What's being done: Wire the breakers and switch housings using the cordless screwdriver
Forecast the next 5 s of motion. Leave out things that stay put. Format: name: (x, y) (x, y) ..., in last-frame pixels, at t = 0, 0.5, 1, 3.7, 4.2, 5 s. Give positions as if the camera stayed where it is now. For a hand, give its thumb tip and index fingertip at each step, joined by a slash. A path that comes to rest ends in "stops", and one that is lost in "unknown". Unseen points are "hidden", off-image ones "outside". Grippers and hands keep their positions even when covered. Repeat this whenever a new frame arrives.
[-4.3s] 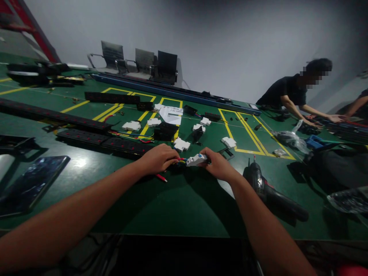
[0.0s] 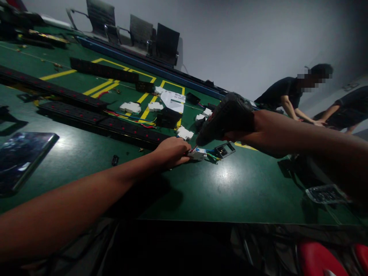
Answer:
black cordless screwdriver: (227, 119) (219, 112) (213, 110) (276, 187) (255, 180) (261, 184)
white circuit breaker: (198, 154) (198, 154) (197, 154) (198, 157) (198, 142) (198, 141)
left hand: (190, 158)/(185, 156) (190, 157)/(186, 155) (190, 157)/(186, 155) (189, 157)/(187, 153) (192, 146)/(188, 146) (191, 146)/(187, 147)
right hand: (225, 136)/(235, 134) (223, 131)/(219, 130) (218, 129)/(217, 127) (271, 194)/(277, 175) (266, 191)/(260, 171) (172, 170)/(171, 167)

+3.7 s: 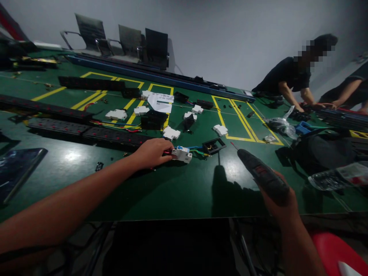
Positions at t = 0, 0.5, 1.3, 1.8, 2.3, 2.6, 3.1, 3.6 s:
black cordless screwdriver: (266, 178) (248, 172) (250, 176) stops
white circuit breaker: (182, 155) (179, 140) (177, 139) (178, 144) (179, 150) (181, 153) (188, 154) (188, 157)
short red wire: hidden (147, 165) (145, 169) (201, 159) (201, 156) (200, 159) (197, 161) (199, 163)
left hand: (173, 156)/(171, 152) (172, 145)/(170, 146) (170, 145)/(168, 146) unknown
right hand: (260, 185)/(265, 164) (260, 182)/(251, 162) (153, 171)/(154, 168) (201, 150)/(195, 150) (196, 156)/(196, 155) (197, 160)/(194, 158) (198, 163)/(196, 161) (210, 165)/(206, 156)

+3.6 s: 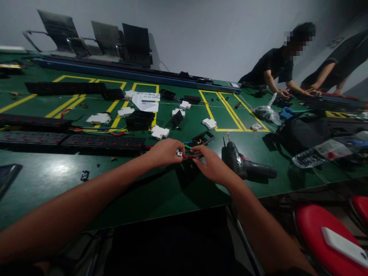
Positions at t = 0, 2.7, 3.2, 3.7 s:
black cordless screwdriver: (237, 163) hidden (195, 115) (184, 111)

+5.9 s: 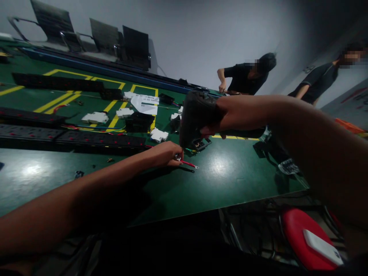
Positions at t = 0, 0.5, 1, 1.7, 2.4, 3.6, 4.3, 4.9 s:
black cordless screwdriver: (198, 116) (246, 163) (233, 164) (232, 150) stops
left hand: (181, 163)/(181, 161) (183, 161)/(183, 157) (188, 156)/(183, 153) (191, 151)/(187, 150) (196, 149)/(187, 148) (187, 149)/(182, 150) stops
right hand: (206, 130)/(208, 121) (250, 169)/(246, 152) (244, 168)/(236, 151) (204, 147)/(196, 138) (206, 148)/(200, 138) (204, 149)/(198, 139) stops

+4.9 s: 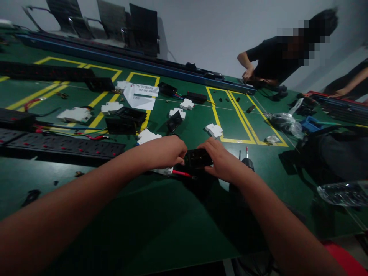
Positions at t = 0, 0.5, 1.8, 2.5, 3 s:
black cordless screwdriver: (247, 169) (247, 169) hidden (305, 234) (299, 225)
small screw: hidden hidden (174, 91) (159, 154) (155, 156)
left hand: (181, 161)/(177, 162) (184, 160)/(181, 159) (175, 91)/(171, 95) (148, 148)/(145, 144) (148, 152)/(142, 153)

